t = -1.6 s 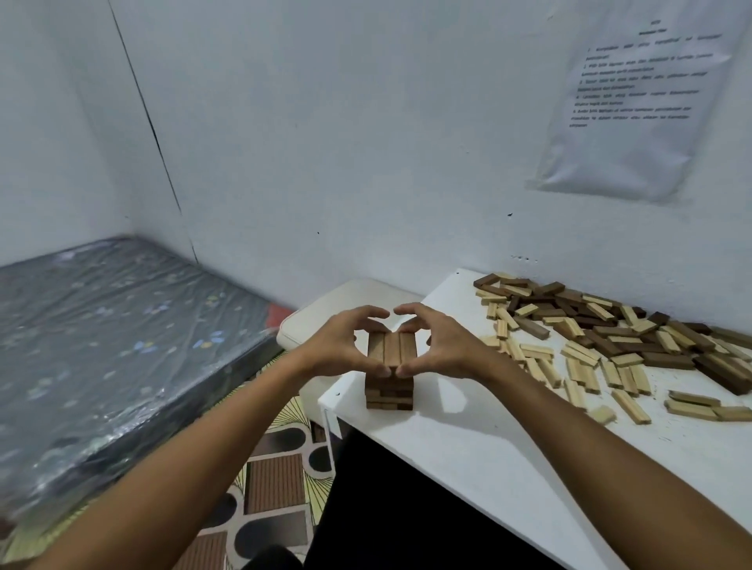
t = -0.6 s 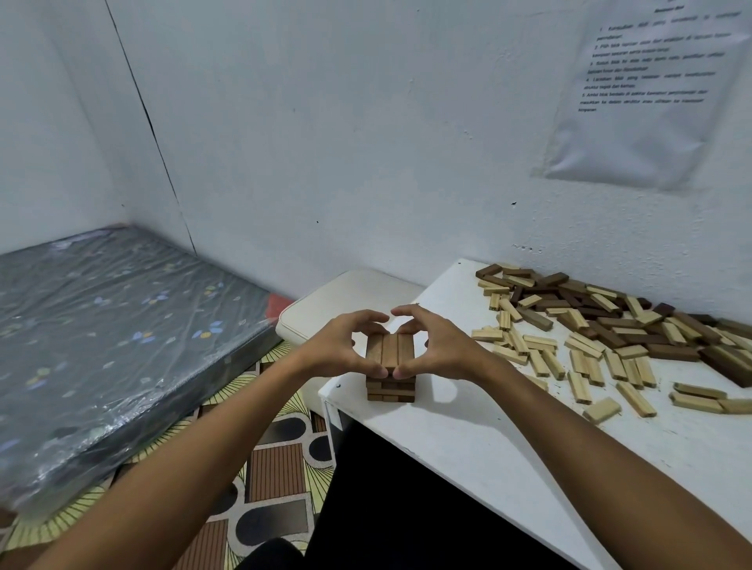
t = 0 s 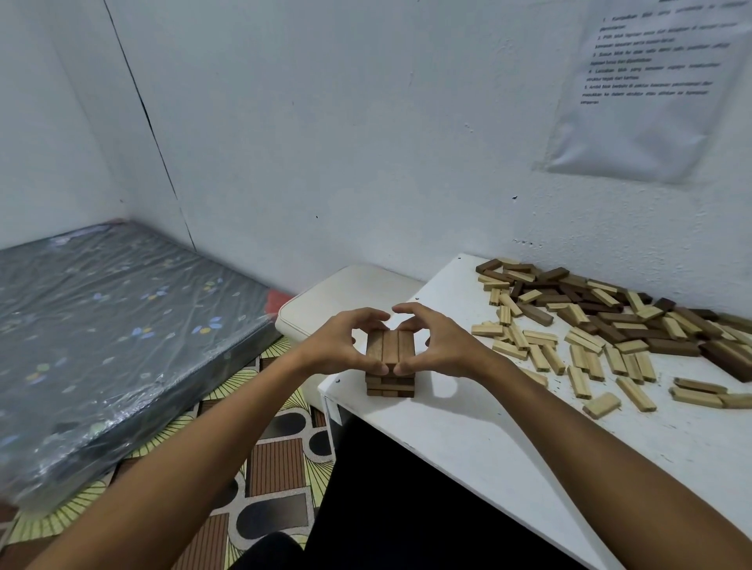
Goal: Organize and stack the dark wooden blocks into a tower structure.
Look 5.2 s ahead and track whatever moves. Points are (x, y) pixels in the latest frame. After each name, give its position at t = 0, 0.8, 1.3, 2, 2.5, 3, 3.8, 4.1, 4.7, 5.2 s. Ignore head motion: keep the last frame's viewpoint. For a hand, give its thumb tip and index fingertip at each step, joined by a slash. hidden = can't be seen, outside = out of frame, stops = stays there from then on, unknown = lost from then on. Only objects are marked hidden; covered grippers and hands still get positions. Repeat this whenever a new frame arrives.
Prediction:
pair of brown wooden blocks: hidden hidden hidden hidden (660, 348) (660, 348) (654, 347) (655, 340) (630, 373) (630, 432)
medium brown wooden block: hidden hidden hidden hidden hidden hidden hidden (733, 352) (735, 353) outside
left hand: (387, 372)/(387, 318) (380, 371)/(384, 320) (388, 375)/(387, 323) (515, 331)/(505, 308) (623, 375)/(613, 343) (659, 348)/(659, 332) (666, 354)/(662, 333) (668, 347)/(671, 326) (642, 381)/(642, 360) (642, 446)/(647, 417)
right hand: (395, 370)/(393, 310) (395, 370)/(392, 309) (394, 369)/(392, 308) (514, 342)/(517, 313) (696, 397)/(704, 374) (720, 354)/(728, 333) (726, 344)/(715, 335) (746, 360)/(730, 354) (746, 377)/(727, 358) outside

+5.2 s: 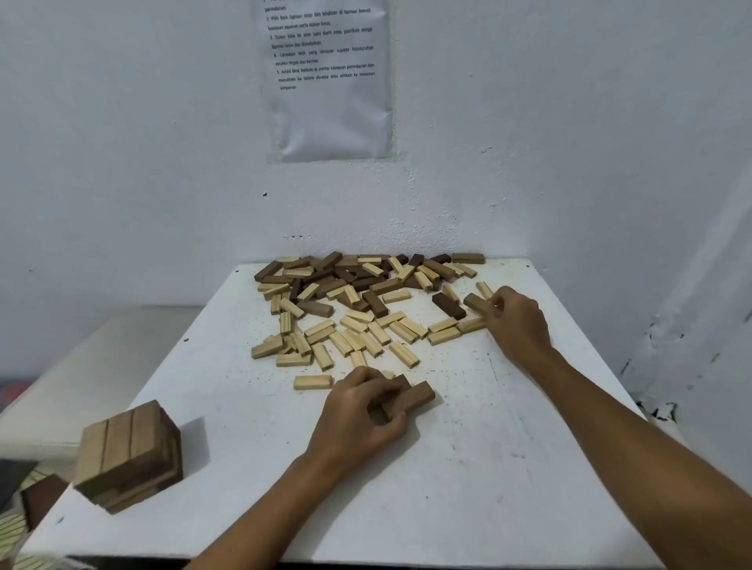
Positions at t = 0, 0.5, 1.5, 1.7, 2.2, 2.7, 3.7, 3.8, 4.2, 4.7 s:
pair of brown wooden blocks: (403, 396) (383, 437) (363, 464) (357, 468) (354, 470) (357, 470) (354, 453) stops
medium brown wooden block: (479, 306) (436, 405) (393, 458) (388, 462) (386, 465) (383, 470) (356, 485) (355, 485) (358, 481) (359, 478)
left hand: (405, 412)/(406, 380) (383, 457)/(386, 426) (379, 500)/(373, 420) (369, 507)/(367, 425) (367, 505)/(367, 444) (395, 503)/(377, 438) (310, 409)/(329, 372) (312, 407)/(332, 373) (343, 498)/(338, 400) (348, 497)/(342, 407)
right hand: (490, 306)/(493, 308) (438, 412)/(427, 377) (383, 481)/(365, 422) (376, 498)/(360, 440) (375, 503)/(362, 448) (385, 469)/(366, 447) (386, 396)/(376, 368) (380, 390)/(373, 369) (369, 498)/(365, 387) (370, 492)/(368, 384)

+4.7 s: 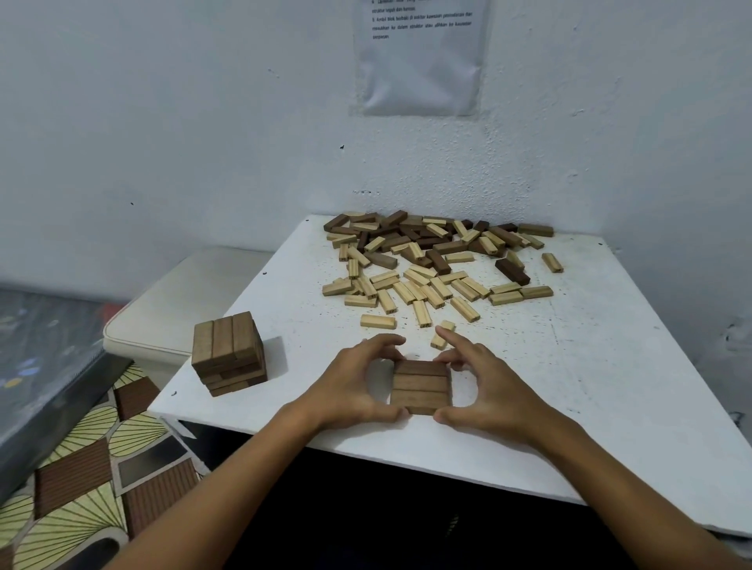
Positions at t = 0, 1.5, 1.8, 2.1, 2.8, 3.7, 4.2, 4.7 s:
pair of brown wooden blocks: (421, 376) (216, 319) stops
medium brown wooden block: (419, 401) (221, 337) stops
left hand: (410, 412)/(408, 340) (204, 353)/(201, 302) (206, 357)/(204, 306) (164, 296)/(190, 297) (153, 315)/(197, 307) (155, 312)/(201, 305) (186, 277)/(186, 267) (376, 263)/(369, 240)
right hand: (429, 414)/(434, 323) (237, 345)/(228, 278) (235, 349)/(226, 283) (242, 277)/(254, 281) (254, 284)/(216, 315) (250, 292)/(210, 320) (272, 266)/(269, 269) (403, 252)/(409, 244)

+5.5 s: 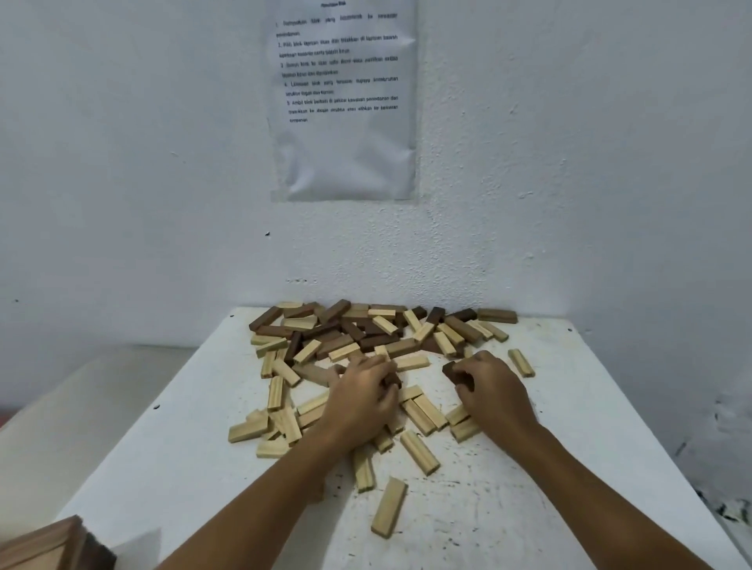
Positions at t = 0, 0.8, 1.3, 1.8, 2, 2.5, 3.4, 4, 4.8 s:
reddish brown wooden block: (389, 377) (361, 377) (360, 374) (363, 489) outside outside outside outside outside
dark brown wooden block: (402, 347) (380, 363) (381, 364) (399, 478) outside outside outside outside outside
very dark brown wooden block: (457, 374) (389, 359) (393, 360) (417, 474) (394, 568) outside outside outside outside
left hand: (396, 377)/(398, 359) (376, 376)/(368, 365) (375, 374)/(363, 362) (380, 519)/(371, 478) outside outside outside/(330, 564) outside/(325, 549) outside/(275, 501)
right hand: (462, 381)/(451, 364) (381, 365)/(381, 346) (390, 374)/(386, 349) (409, 503)/(408, 436) outside/(374, 522) outside/(335, 544) outside/(346, 563) outside/(330, 539) outside/(289, 473)

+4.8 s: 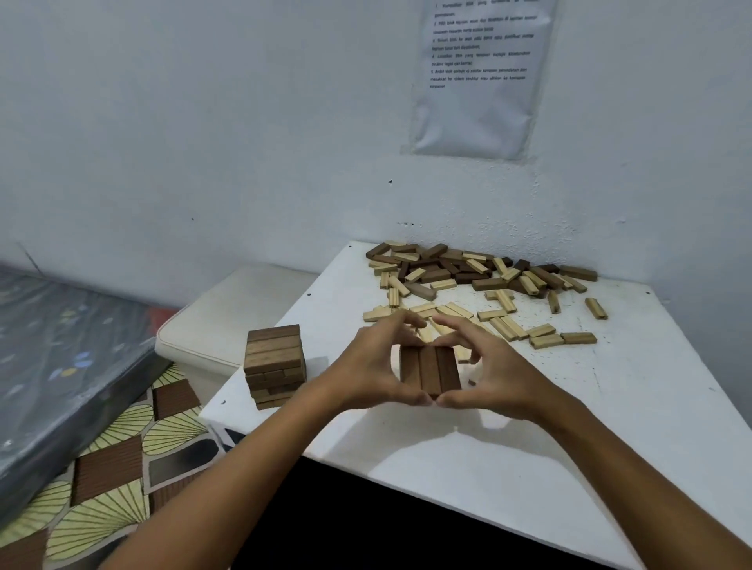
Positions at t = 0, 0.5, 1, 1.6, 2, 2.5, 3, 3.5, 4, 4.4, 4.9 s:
reddish brown wooden block: (410, 368) (293, 329) (254, 334) (251, 341) stops
dark brown wooden block: (429, 369) (312, 328) (272, 331) (269, 337) stops
very dark brown wooden block: (448, 369) (332, 324) (291, 327) (288, 333) stops
greyish brown wooden block: (421, 290) (421, 290) (421, 290) (421, 290) (421, 290) (421, 290) (421, 290) hidden hidden hidden (437, 295)
medium brown wooden block: (490, 283) (490, 283) (490, 283) (490, 283) (490, 283) (490, 283) (490, 283) (490, 283) (490, 283) (490, 283) (476, 292)
left hand: (430, 401)/(423, 327) (314, 355)/(302, 287) (270, 357)/(259, 298) (267, 364)/(260, 306) (268, 363)/(263, 306) (254, 355)/(253, 310) (254, 355)/(260, 319) (342, 289)/(343, 267) (453, 306)/(444, 290) (436, 296)/(428, 293) (450, 299)/(440, 297)
right hand: (435, 402)/(429, 316) (319, 355)/(313, 278) (280, 354)/(271, 284) (277, 358)/(267, 290) (278, 360)/(268, 290) (298, 339)/(286, 294) (292, 344)/(281, 311) (367, 303)/(364, 277) (515, 320)/(512, 303) (501, 292)/(497, 278) (477, 289)/(478, 284)

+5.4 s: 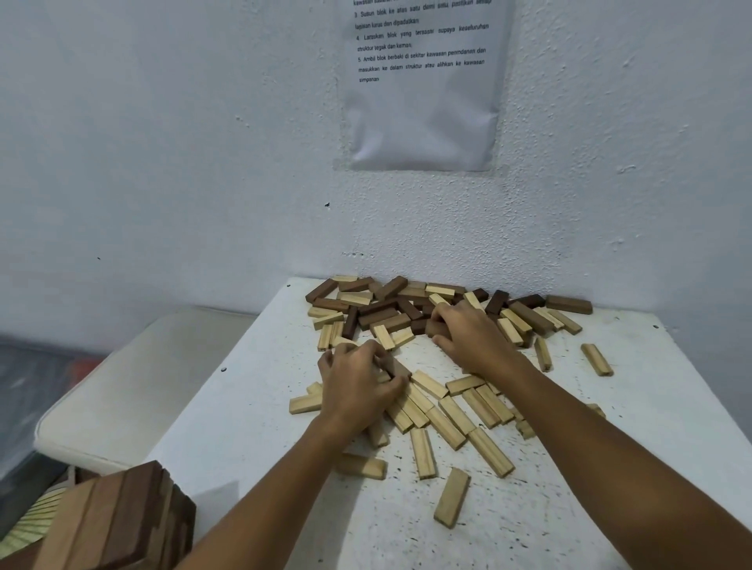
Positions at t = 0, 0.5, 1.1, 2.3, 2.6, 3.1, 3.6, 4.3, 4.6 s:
greyish brown wooden block: (394, 367) (398, 368) outside outside outside (369, 559) (364, 558) (381, 561) (372, 554)
very dark brown wooden block: (424, 326) (445, 340) outside outside outside outside outside outside (373, 569)
medium brown wooden block: (439, 321) (453, 325) hidden outside outside outside outside outside outside
left hand: (406, 366)/(388, 352) (414, 373)/(393, 349) outside/(372, 541) outside/(379, 545) outside/(374, 513) outside/(384, 464) (327, 508)/(339, 460) (354, 556)/(355, 476) outside/(351, 494)
right hand: (433, 333)/(435, 316) (436, 336)/(438, 333) outside outside/(402, 528) outside/(400, 542) outside (424, 491)/(411, 454) (394, 511)/(412, 453) outside/(396, 474)

